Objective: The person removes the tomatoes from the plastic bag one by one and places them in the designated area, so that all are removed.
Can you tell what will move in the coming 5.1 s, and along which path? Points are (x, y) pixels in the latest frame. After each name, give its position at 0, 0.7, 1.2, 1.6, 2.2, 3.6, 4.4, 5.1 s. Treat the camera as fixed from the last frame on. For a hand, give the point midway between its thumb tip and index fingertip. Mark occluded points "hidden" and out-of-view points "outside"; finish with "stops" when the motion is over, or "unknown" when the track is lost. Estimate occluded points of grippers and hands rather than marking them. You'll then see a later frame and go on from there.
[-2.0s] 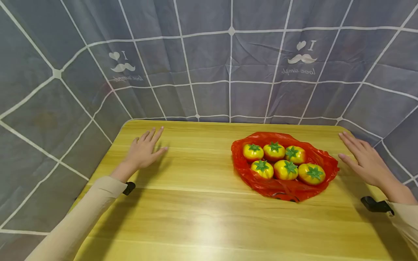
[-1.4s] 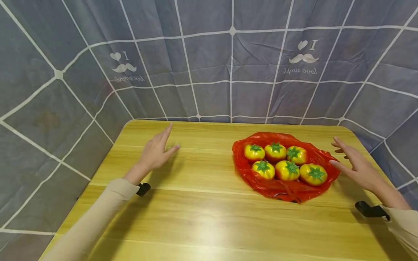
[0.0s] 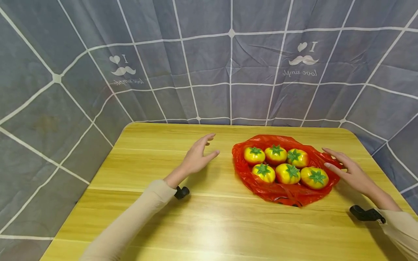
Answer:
left hand: (215, 142) (231, 143) (241, 146) (248, 149) (251, 152) stops

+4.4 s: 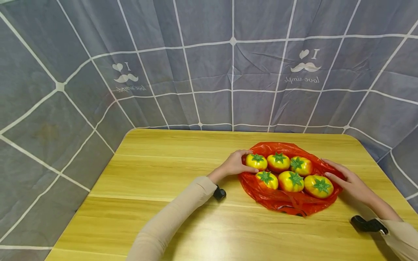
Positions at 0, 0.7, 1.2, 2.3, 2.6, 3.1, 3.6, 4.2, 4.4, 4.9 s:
yellow-red tomato with green stem: (257, 162) (257, 160) (258, 160) (258, 160) (257, 158) (251, 155) (238, 153) (223, 154) (222, 156) (220, 158)
left hand: (254, 162) (254, 160) (256, 160) (255, 159) (254, 157) (248, 155) (235, 153) (221, 155) (218, 155) (217, 158)

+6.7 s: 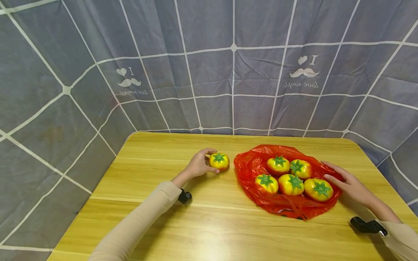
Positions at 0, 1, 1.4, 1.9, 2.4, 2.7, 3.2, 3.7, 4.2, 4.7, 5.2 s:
left hand: (216, 162) (215, 160) (215, 160) (217, 156) (227, 155) (235, 155) (248, 157) (259, 164) (262, 170) (263, 174) (263, 178)

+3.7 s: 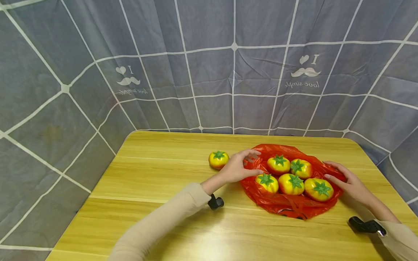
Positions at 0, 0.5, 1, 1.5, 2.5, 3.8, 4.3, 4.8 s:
yellow-red tomato with green stem: (266, 183) (266, 183) (266, 183) (266, 183) (267, 184) (267, 181) (267, 176) (266, 171)
left hand: (260, 163) (262, 169) (263, 174) (263, 178) (264, 184) (265, 181) (265, 175) (264, 171)

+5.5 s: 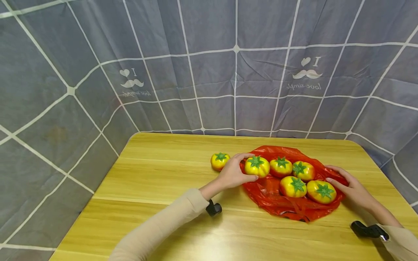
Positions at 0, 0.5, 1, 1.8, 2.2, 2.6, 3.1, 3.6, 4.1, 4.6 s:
yellow-red tomato with green stem: (257, 167) (245, 165) (233, 163) (211, 160) (202, 160) (198, 162) (196, 162) (197, 161) stops
left hand: (254, 166) (243, 164) (231, 163) (209, 159) (200, 159) (194, 162) stops

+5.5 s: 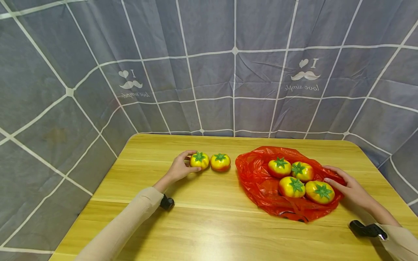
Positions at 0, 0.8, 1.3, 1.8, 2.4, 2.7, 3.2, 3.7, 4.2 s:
left hand: (196, 160) (194, 157) (194, 150) (203, 155) (215, 157) (224, 157) (238, 159) (250, 162) (261, 164)

